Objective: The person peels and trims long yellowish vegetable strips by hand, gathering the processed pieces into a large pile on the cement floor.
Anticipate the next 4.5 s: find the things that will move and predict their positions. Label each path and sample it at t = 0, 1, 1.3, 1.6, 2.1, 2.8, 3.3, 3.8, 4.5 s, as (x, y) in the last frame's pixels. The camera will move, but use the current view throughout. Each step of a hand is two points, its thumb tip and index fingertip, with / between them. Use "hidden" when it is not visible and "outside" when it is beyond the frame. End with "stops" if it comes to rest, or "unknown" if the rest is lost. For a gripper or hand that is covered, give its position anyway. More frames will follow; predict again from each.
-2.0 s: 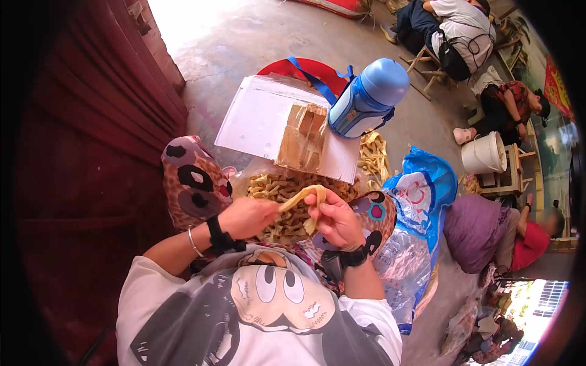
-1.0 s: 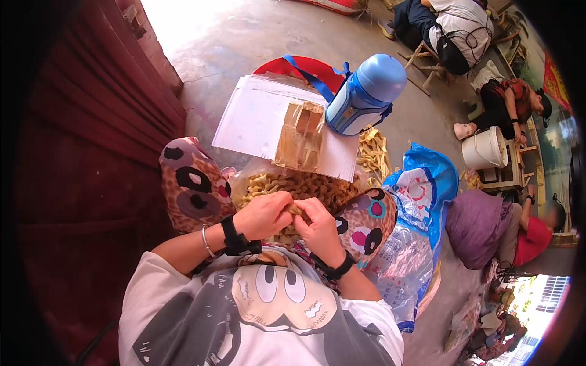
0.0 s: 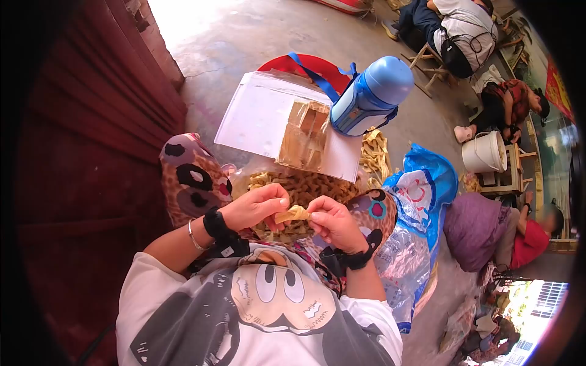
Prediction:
short yellowish strip: (294, 214) (295, 219) (291, 224) (303, 218) (312, 151) (386, 180) hidden hidden hidden
left hand: (286, 200)/(286, 204) (283, 210)/(281, 214) (291, 215)/(288, 219) (283, 211)/(280, 210) (288, 154)/(296, 146) (275, 193)/(281, 191) (287, 218)/(290, 214) (260, 206)/(262, 200) (285, 222)/(287, 197)
right hand: (312, 215)/(310, 211) (313, 217)/(315, 213) (301, 223)/(303, 217) (330, 204)/(314, 210) (328, 162)/(328, 153) (390, 183)/(386, 177) (422, 188)/(426, 171) (431, 208)/(429, 204) (373, 201)/(370, 198)

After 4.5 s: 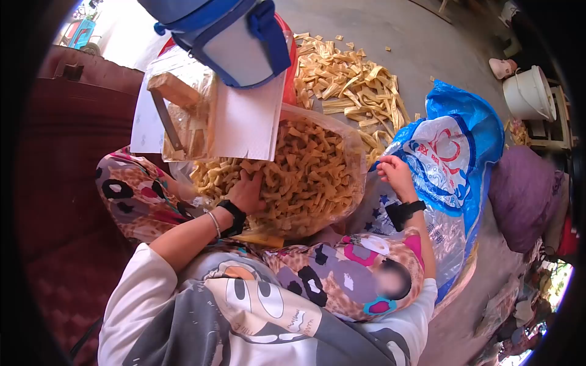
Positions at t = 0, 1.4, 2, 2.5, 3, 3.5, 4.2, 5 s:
long yellowish strip: hidden hidden (389, 185) (461, 208) outside (323, 231) (184, 207) (194, 165)
left hand: (262, 202)/(260, 173) (316, 177)/(324, 165) (316, 182)/(325, 166) (310, 190)/(322, 177) (332, 273)/(358, 241) (211, 181)/(213, 172) (158, 181)/(155, 173) (174, 172)/(168, 158)
right hand: (382, 164)/(379, 160) (366, 184)/(365, 181) (401, 185)/(399, 181) (507, 235)/(508, 241) unknown

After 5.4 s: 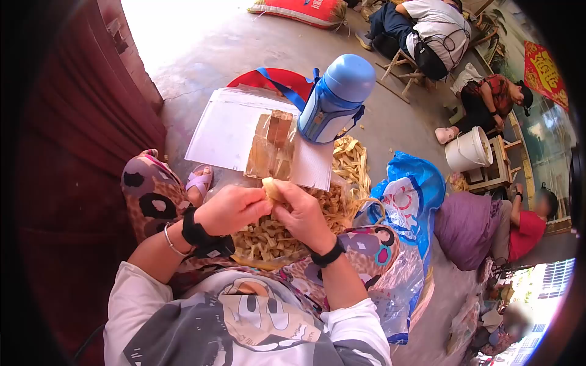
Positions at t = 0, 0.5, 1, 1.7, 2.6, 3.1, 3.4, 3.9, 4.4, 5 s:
long yellowish strip: (272, 190) (283, 192) (268, 194) (278, 186) (283, 202) (282, 200) (274, 199) (276, 201) (281, 163) (279, 187)
left hand: (267, 204)/(264, 204) (263, 202)/(270, 194) (256, 197)/(259, 190) (262, 196)/(261, 186) (264, 212)/(254, 224) (262, 202)/(250, 222) (259, 180)/(262, 189) (261, 202)/(259, 199) (258, 164)/(261, 156) (250, 180)/(247, 175)
right hand: (276, 200)/(273, 178) (287, 190)/(274, 189) (271, 201)/(272, 189) (287, 185)/(276, 182) (301, 178)/(303, 182) (308, 174)/(312, 174) (298, 181)/(304, 179) (285, 185)/(291, 183) (296, 166)/(298, 164) (292, 212)/(286, 199)

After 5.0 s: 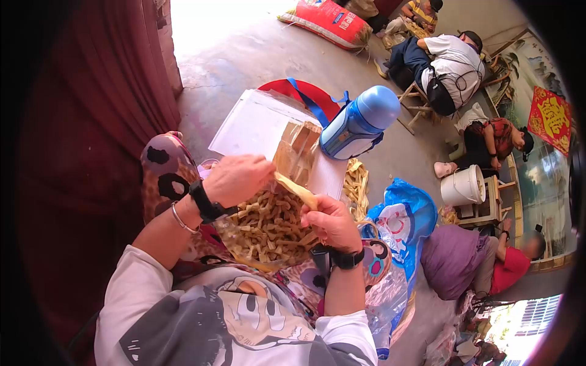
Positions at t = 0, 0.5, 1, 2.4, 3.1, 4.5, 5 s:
long yellowish strip: (298, 190) (303, 196) (306, 197) (307, 202) (287, 204) (288, 211) (291, 209)
left hand: (272, 179)/(269, 174) (287, 196)/(291, 194) (283, 192)/(287, 186) (287, 201)/(279, 204) (278, 206)/(289, 196) (286, 204)/(286, 204) (278, 205)/(275, 204)
right hand: (307, 214)/(301, 202) (294, 204)/(299, 180) (312, 194)/(301, 191) (329, 183)/(330, 186) (287, 207)/(288, 197) (299, 213)/(294, 210) (302, 208)/(301, 210)

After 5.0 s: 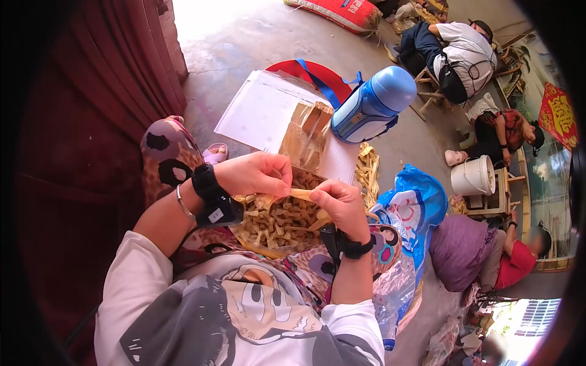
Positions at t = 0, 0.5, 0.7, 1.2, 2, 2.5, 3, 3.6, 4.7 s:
long yellowish strip: (301, 194) (315, 150) (330, 159) (314, 179) (307, 199) (304, 186) (305, 178) (299, 195) (322, 166)
left hand: (288, 190)/(285, 189) (291, 146)/(297, 141) (277, 149)/(281, 143) (280, 175)/(277, 170) (299, 197)/(303, 185) (295, 184)/(295, 172) (297, 184)/(290, 181) (299, 179)/(298, 187) (281, 159)/(293, 150)
right hand: (312, 193)/(311, 195) (328, 156)/(329, 153) (337, 161)/(339, 162) (325, 200)/(317, 190) (314, 177)/(300, 175) (306, 192)/(298, 184) (315, 183)/(309, 176) (320, 190)/(315, 193) (334, 170)/(335, 167)

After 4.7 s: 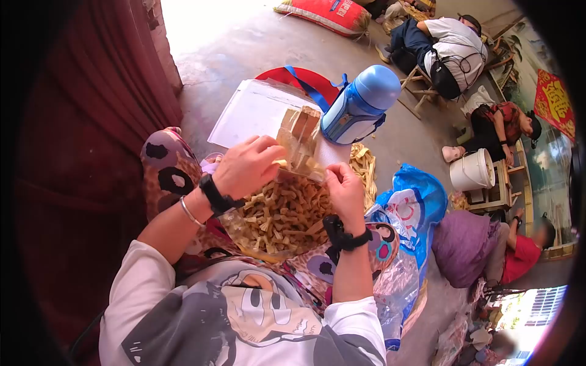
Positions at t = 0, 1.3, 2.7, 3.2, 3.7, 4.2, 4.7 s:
long yellowish strip: (313, 168) (296, 187) (298, 198) (304, 159) (313, 171) (312, 174) (310, 176)
left hand: (273, 164)/(283, 155) (284, 188)/(286, 181) (289, 190)/(286, 195) (279, 156)/(282, 151) (274, 166)/(282, 158) (279, 196)/(269, 197) (290, 190)/(293, 180)
right hand: (326, 172)/(326, 169) (293, 190)/(292, 178) (306, 193)/(304, 194) (319, 167)/(319, 167) (321, 169)/(321, 170) (319, 194)/(310, 176) (311, 177)/(300, 179)

